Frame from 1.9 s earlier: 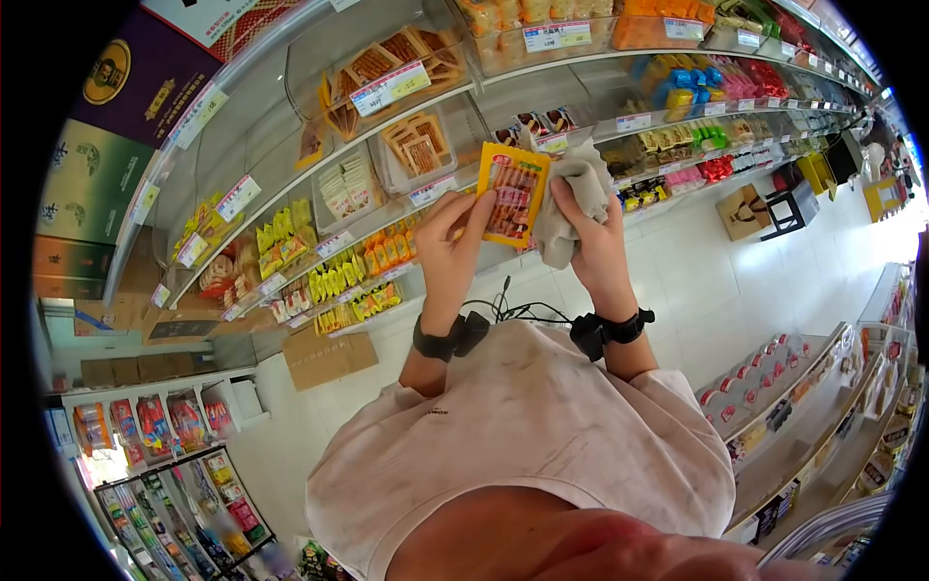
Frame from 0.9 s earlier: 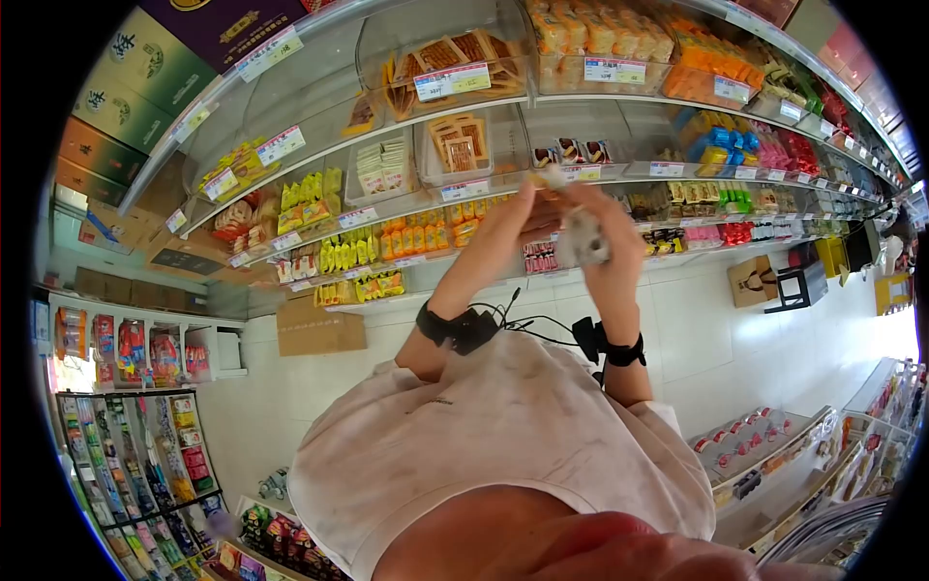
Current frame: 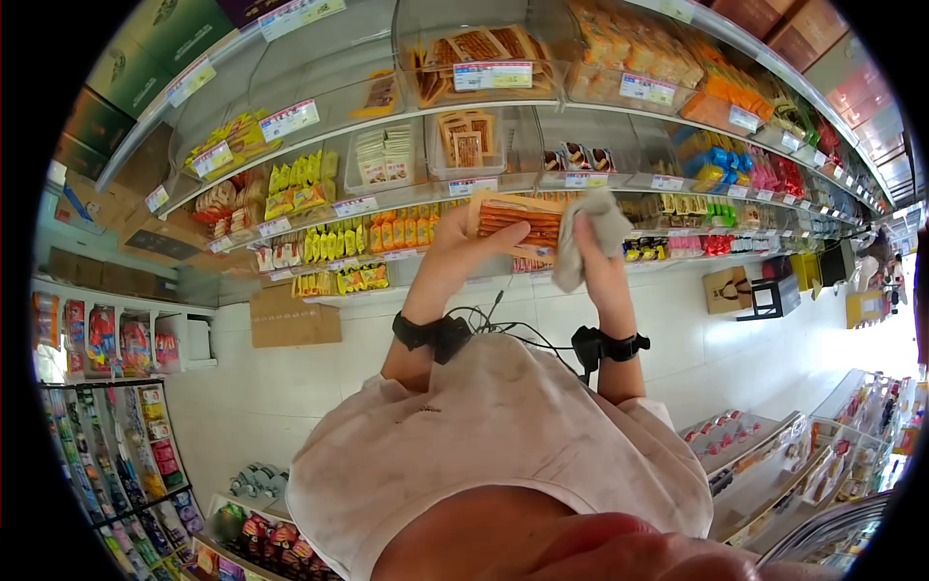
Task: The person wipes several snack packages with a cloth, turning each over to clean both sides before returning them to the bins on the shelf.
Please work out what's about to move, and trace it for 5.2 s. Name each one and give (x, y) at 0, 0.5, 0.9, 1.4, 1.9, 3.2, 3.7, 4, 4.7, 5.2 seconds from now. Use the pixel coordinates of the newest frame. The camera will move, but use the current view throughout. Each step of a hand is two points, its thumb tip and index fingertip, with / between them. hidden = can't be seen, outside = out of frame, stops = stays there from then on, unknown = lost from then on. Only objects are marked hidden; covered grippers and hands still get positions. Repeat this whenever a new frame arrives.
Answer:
grey cloth: (592, 232) (462, 227) (457, 194) (442, 151) (512, 100) (501, 200) (589, 241) (661, 266) (672, 276) (633, 293)
yellow snack stick packet: (518, 227) (436, 217) (431, 205) (439, 139) (507, 25) hidden hidden hidden hidden hidden
left hand: (524, 229)/(525, 209) (413, 207)/(406, 200) (401, 216)/(406, 198) (422, 160)/(424, 142) (495, 34)/(502, 19) (374, 271)/(365, 238) (558, 228)/(549, 177) (631, 244)/(625, 234) (642, 232)/(619, 206) (625, 294)/(620, 274)
right hand: (578, 218)/(573, 202) (430, 231)/(441, 220) (425, 190)/(435, 185) (451, 176)/(443, 104) (530, 111)/(525, 63) (506, 177)/(511, 178) (593, 234)/(590, 218) (675, 265)/(673, 249) (703, 293)/(699, 279) (653, 286)/(653, 275)

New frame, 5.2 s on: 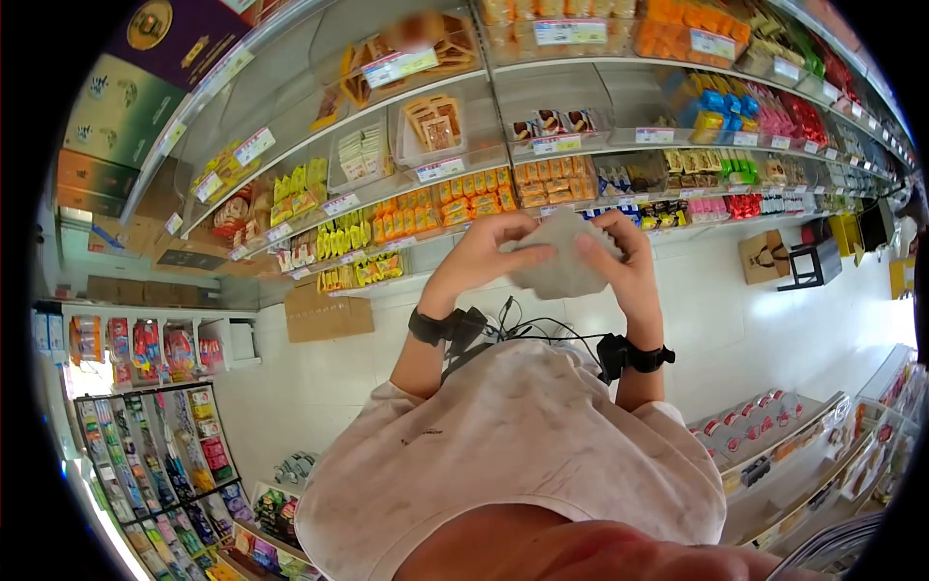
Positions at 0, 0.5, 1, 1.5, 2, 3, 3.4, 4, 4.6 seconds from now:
grey cloth: (560, 256) (446, 185) (384, 202) (437, 124) (433, 126) (427, 129) (346, 186) (431, 160) (543, 158)
yellow snack stick packet: (438, 131) (438, 131) (438, 131) hidden hidden (405, 146) (410, 160) (421, 187) hidden
left hand: (548, 257)/(546, 236) (404, 205)/(425, 209) (382, 211)/(391, 194) (400, 140)/(407, 134) (436, 112)/(433, 109) (381, 151)/(371, 143) (324, 184)/(360, 164) (406, 187)/(396, 176) (529, 172)/(545, 162)
right hand: (582, 245)/(586, 232) (447, 182)/(451, 176) (373, 196)/(387, 164) (438, 118)/(442, 117) (434, 108)/(444, 108) (419, 135)/(426, 140) (346, 208)/(351, 174) (423, 179)/(431, 171) (549, 193)/(548, 153)

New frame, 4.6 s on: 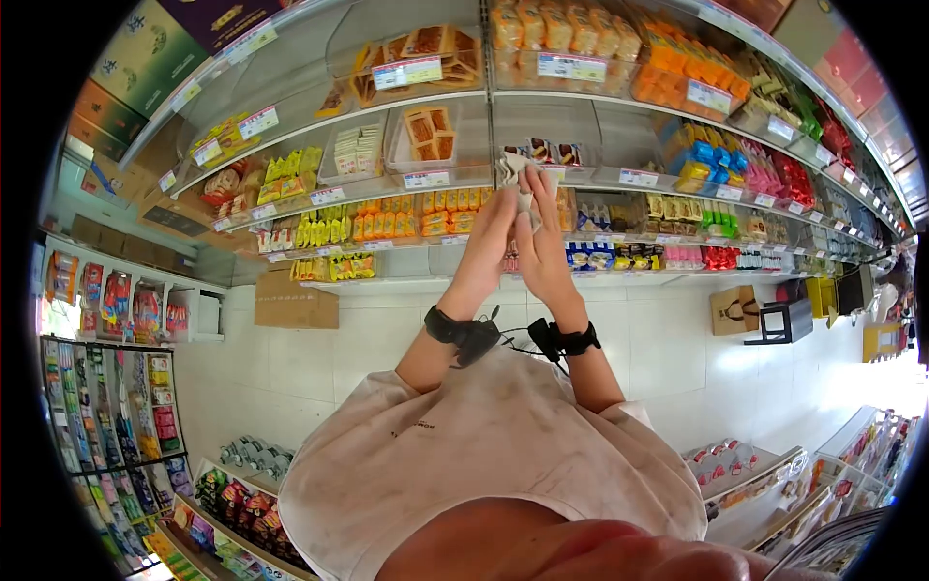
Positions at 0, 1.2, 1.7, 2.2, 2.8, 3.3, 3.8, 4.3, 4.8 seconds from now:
grey cloth: (520, 182) (476, 174) (344, 181) (379, 177) (383, 174) (393, 167) (364, 168) (321, 156) (422, 98)
yellow snack stick packet: hidden (460, 182) (349, 193) (362, 190) (362, 174) (364, 175) (362, 192) (352, 182) (398, 125)
left hand: (504, 193)/(522, 186) (424, 187)/(424, 185) (322, 182)/(350, 180) (313, 180)/(327, 176) (318, 166)/(325, 161) (321, 169)/(328, 163) (326, 192)/(327, 186) (308, 173)/(331, 162) (351, 98)/(355, 85)
right hand: (520, 215)/(525, 178) (465, 177)/(465, 173) (337, 206)/(338, 166) (372, 175)/(379, 165) (395, 147)/(384, 143) (410, 143)/(396, 137) (351, 180)/(355, 160) (312, 176)/(323, 140) (403, 100)/(412, 96)

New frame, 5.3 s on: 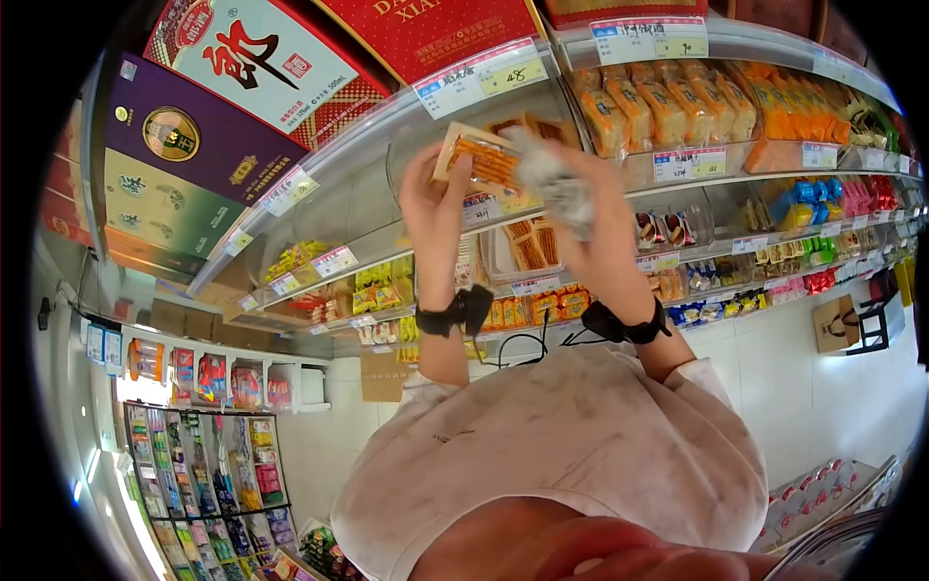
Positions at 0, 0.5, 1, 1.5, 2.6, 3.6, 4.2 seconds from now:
grey cloth: (557, 186) (587, 165) (574, 235) (524, 225) (529, 221) (567, 241) (492, 309)
yellow snack stick packet: hidden hidden hidden hidden hidden (487, 256) (440, 318)
left hand: (466, 159)/(450, 142) (485, 172)/(484, 155) (495, 263)/(491, 261) (522, 240)/(517, 227) (518, 226)/(524, 232) (463, 252)/(472, 244) (419, 326)/(420, 317)
right hand: (558, 202)/(559, 156) (586, 187)/(581, 171) (560, 241)/(555, 240) (512, 223)/(526, 218) (523, 224)/(528, 226) (572, 226)/(564, 231) (472, 315)/(479, 307)

